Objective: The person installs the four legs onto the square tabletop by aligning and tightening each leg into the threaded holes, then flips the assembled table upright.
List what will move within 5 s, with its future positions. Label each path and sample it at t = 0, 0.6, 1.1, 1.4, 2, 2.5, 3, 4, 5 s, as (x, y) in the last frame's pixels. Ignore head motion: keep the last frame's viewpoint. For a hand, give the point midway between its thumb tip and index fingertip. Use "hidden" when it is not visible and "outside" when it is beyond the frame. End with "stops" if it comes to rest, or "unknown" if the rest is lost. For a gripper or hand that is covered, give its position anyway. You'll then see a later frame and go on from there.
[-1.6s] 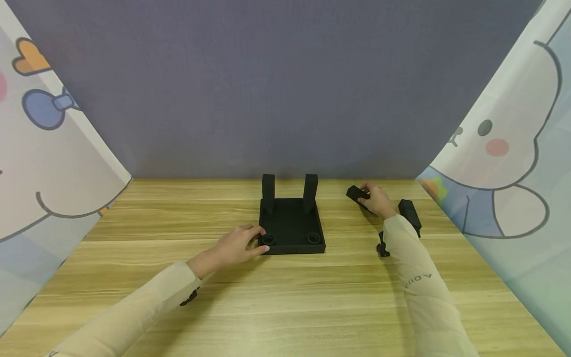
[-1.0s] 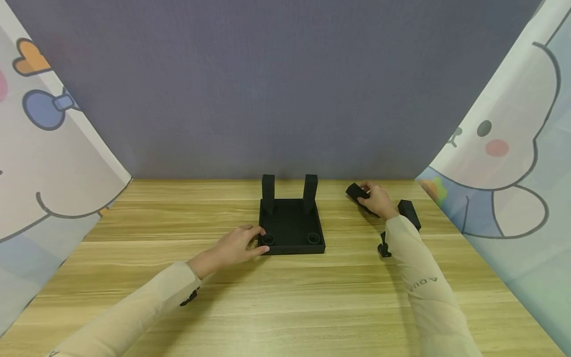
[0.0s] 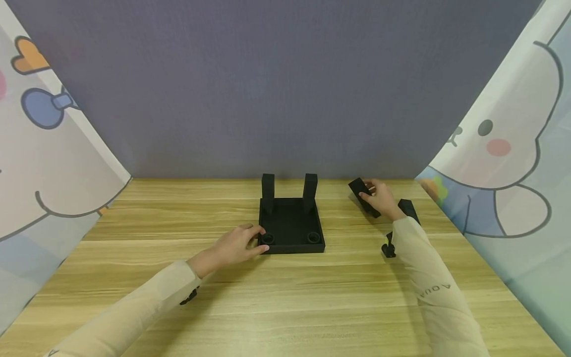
black square table leg: (364, 196) (364, 195) (365, 192) (364, 191) (355, 191) (343, 196) (331, 199) (296, 212) (272, 216)
left hand: (264, 246) (264, 246) (264, 246) (264, 244) (262, 228) (261, 206) (259, 188) (268, 177) (268, 180)
right hand: (364, 188) (366, 186) (370, 184) (370, 184) (361, 185) (349, 189) (336, 194) (299, 208) (273, 212)

